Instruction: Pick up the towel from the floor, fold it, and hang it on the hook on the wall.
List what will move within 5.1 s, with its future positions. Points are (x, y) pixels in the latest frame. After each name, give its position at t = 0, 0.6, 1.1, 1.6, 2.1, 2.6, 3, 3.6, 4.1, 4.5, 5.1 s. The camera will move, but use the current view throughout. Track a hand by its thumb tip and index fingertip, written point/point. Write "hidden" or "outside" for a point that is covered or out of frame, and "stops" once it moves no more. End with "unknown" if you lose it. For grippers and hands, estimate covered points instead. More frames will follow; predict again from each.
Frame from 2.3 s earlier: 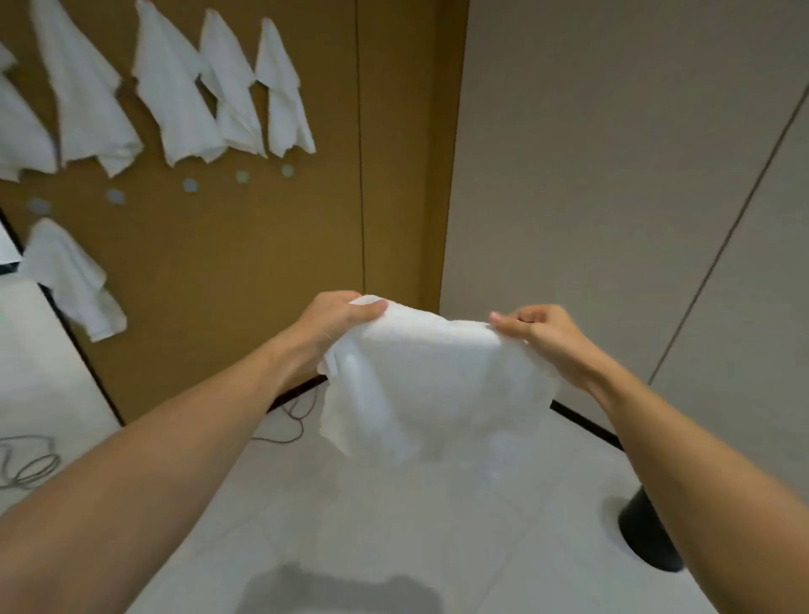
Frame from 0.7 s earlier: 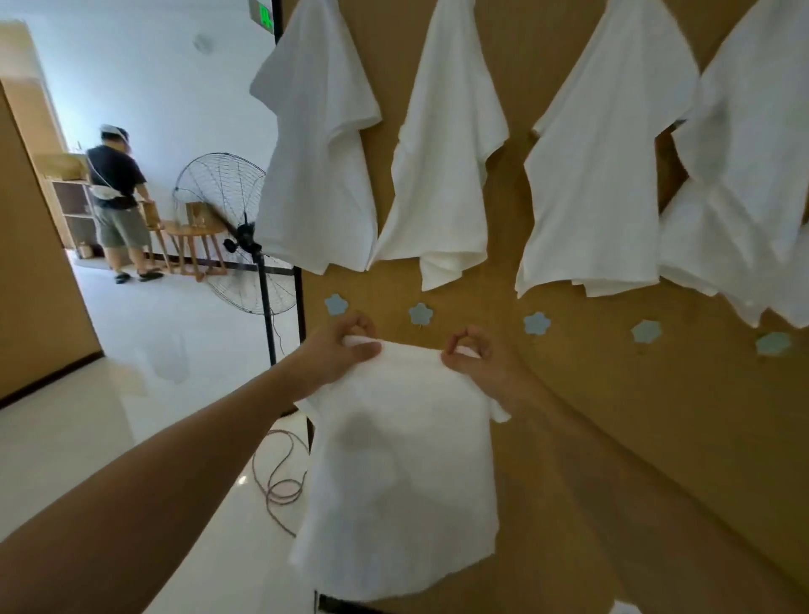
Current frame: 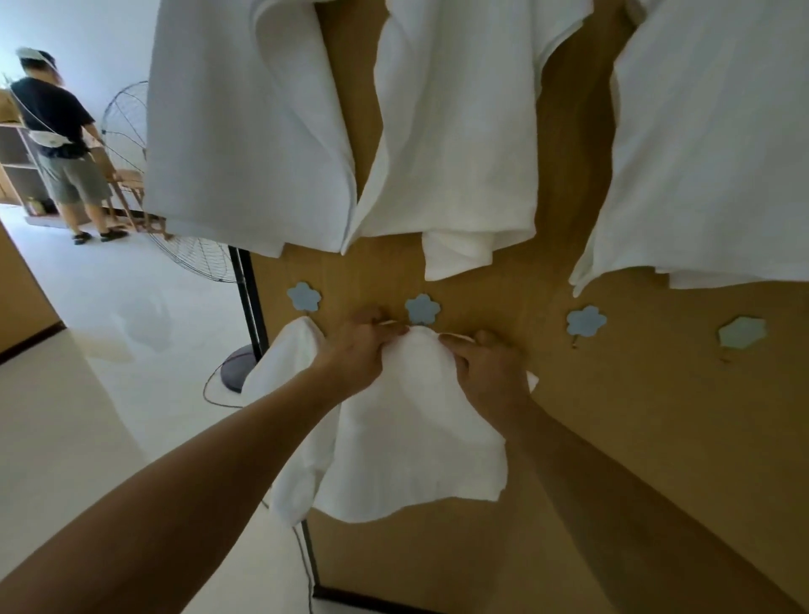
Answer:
white towel: (415, 430) (370, 453) (367, 462) (365, 501) hidden hidden hidden hidden hidden hidden hidden
left hand: (376, 337)/(403, 323) (404, 370)/(411, 378) (383, 392)/(398, 366) outside unknown
right hand: (456, 352)/(444, 337) (415, 355)/(406, 367) (437, 450)/(446, 426) outside unknown

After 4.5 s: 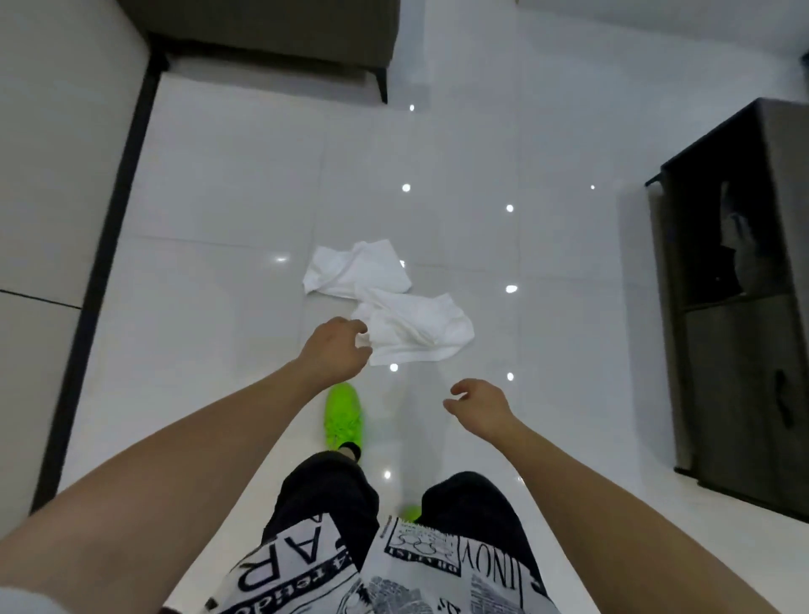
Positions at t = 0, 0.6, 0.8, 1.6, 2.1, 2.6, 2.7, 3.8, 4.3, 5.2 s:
white towel: (417, 320) (417, 320) (413, 319) (421, 274) (460, 172) outside outside outside outside outside
left hand: (368, 348)/(363, 328) (402, 337)/(395, 334) (410, 347)/(405, 346) (414, 262)/(406, 255) (513, 137)/(494, 133) outside outside unknown
right hand: (444, 401)/(452, 391) (442, 337)/(445, 340) (425, 335)/(436, 333) (437, 244)/(435, 250) (551, 131)/(540, 130) outside outside outside outside outside

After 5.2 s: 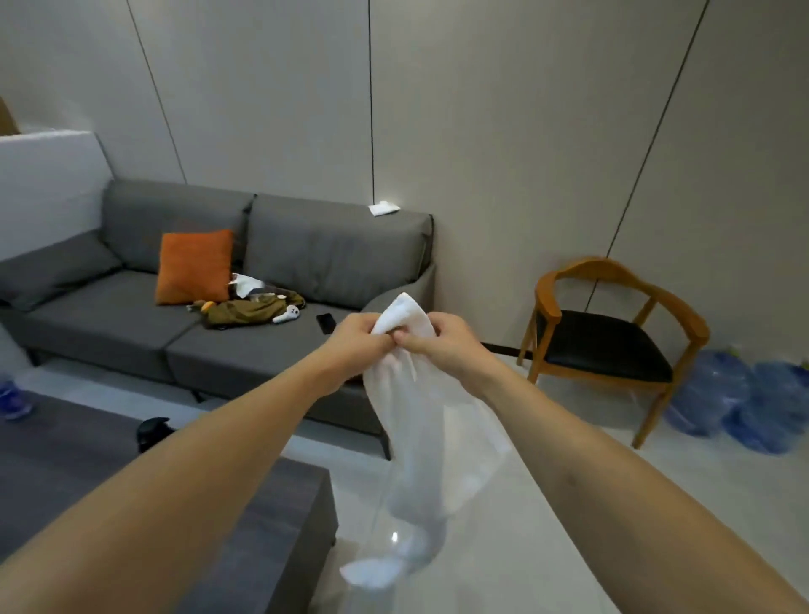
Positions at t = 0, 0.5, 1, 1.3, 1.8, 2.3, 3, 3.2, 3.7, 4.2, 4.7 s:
white towel: (423, 437) (242, 360) (125, 369) (115, 373) (29, 393) outside (17, 439) (116, 491) (180, 543) (124, 552) (155, 578)
left hand: (399, 336)/(410, 336) (184, 266)/(187, 277) outside outside outside outside outside outside outside outside outside
right hand: (393, 338)/(402, 336) (230, 311)/(256, 313) (128, 273)/(167, 279) (132, 280)/(150, 278) outside/(15, 239) outside (114, 363)/(117, 366) (208, 423)/(210, 425) (236, 464)/(239, 465) (127, 458)/(130, 455) (239, 518)/(249, 507)

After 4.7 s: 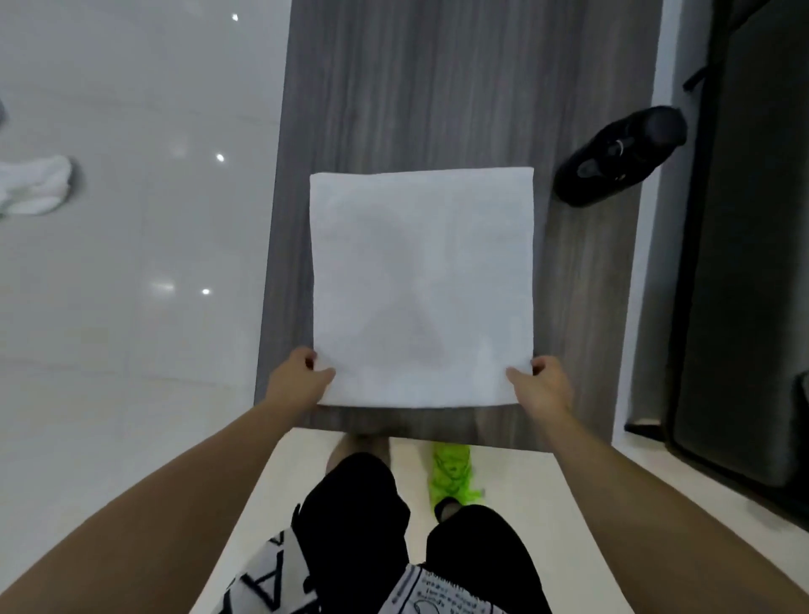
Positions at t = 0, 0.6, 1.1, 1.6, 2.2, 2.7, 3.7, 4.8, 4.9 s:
white towel: (423, 289) (447, 408) outside hidden hidden hidden hidden hidden hidden
left hand: (332, 368)/(319, 362) (293, 457)/(281, 446) unknown
right hand: (510, 370)/(529, 366) (560, 427)/(577, 404) unknown

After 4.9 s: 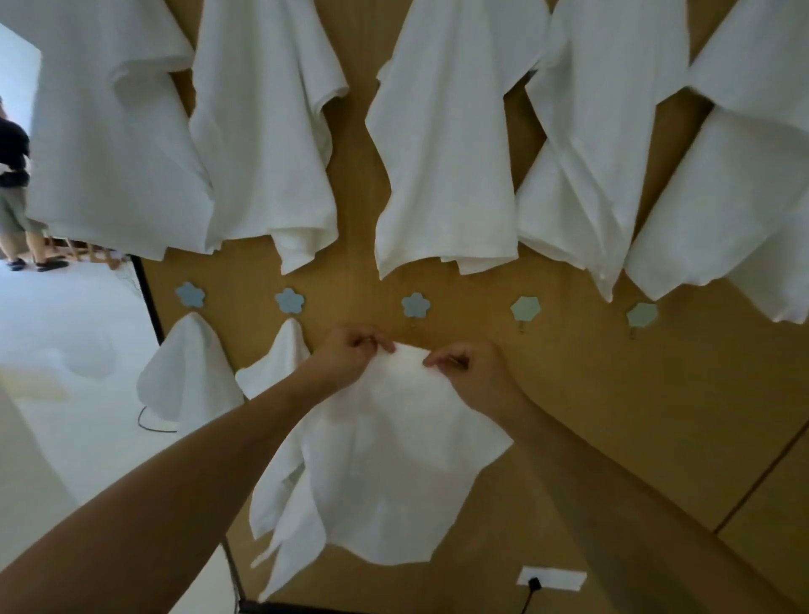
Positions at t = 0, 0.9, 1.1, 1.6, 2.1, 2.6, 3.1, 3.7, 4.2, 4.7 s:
white towel: (386, 456) (427, 398) (417, 387) (435, 423) hidden hidden hidden hidden hidden hidden
left hand: (370, 341)/(392, 352) (398, 378)/(393, 356) (388, 448)/(379, 421) outside unknown
right hand: (440, 363)/(427, 363) (416, 380)/(419, 356) (411, 434)/(413, 403) outside/(246, 582) unknown

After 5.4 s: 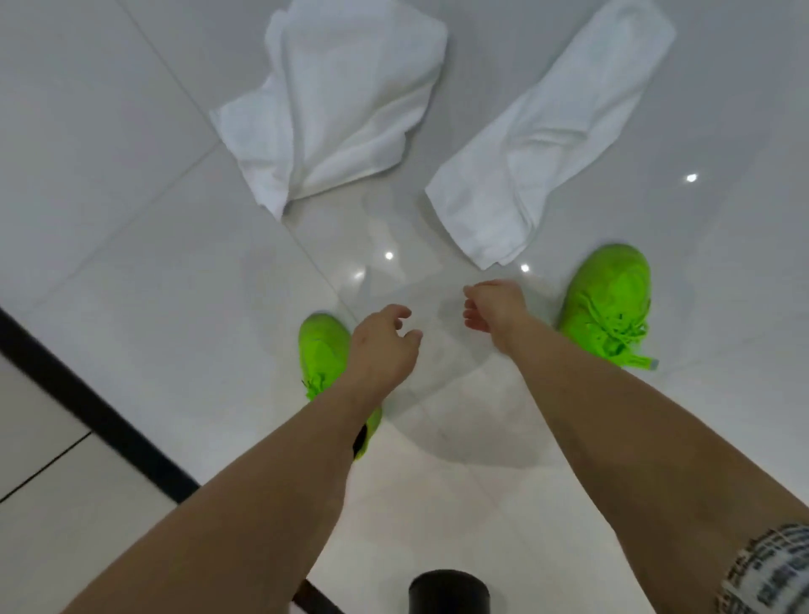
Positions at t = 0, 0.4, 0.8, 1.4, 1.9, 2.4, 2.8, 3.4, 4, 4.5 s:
white towel: (546, 139) (536, 147) (663, 121) hidden hidden hidden hidden hidden hidden hidden
left hand: (417, 329)/(410, 312) (427, 285)/(424, 273) (581, 316)/(560, 257) unknown
right hand: (462, 291)/(465, 296) (475, 250)/(479, 255) (598, 249)/(609, 234) unknown

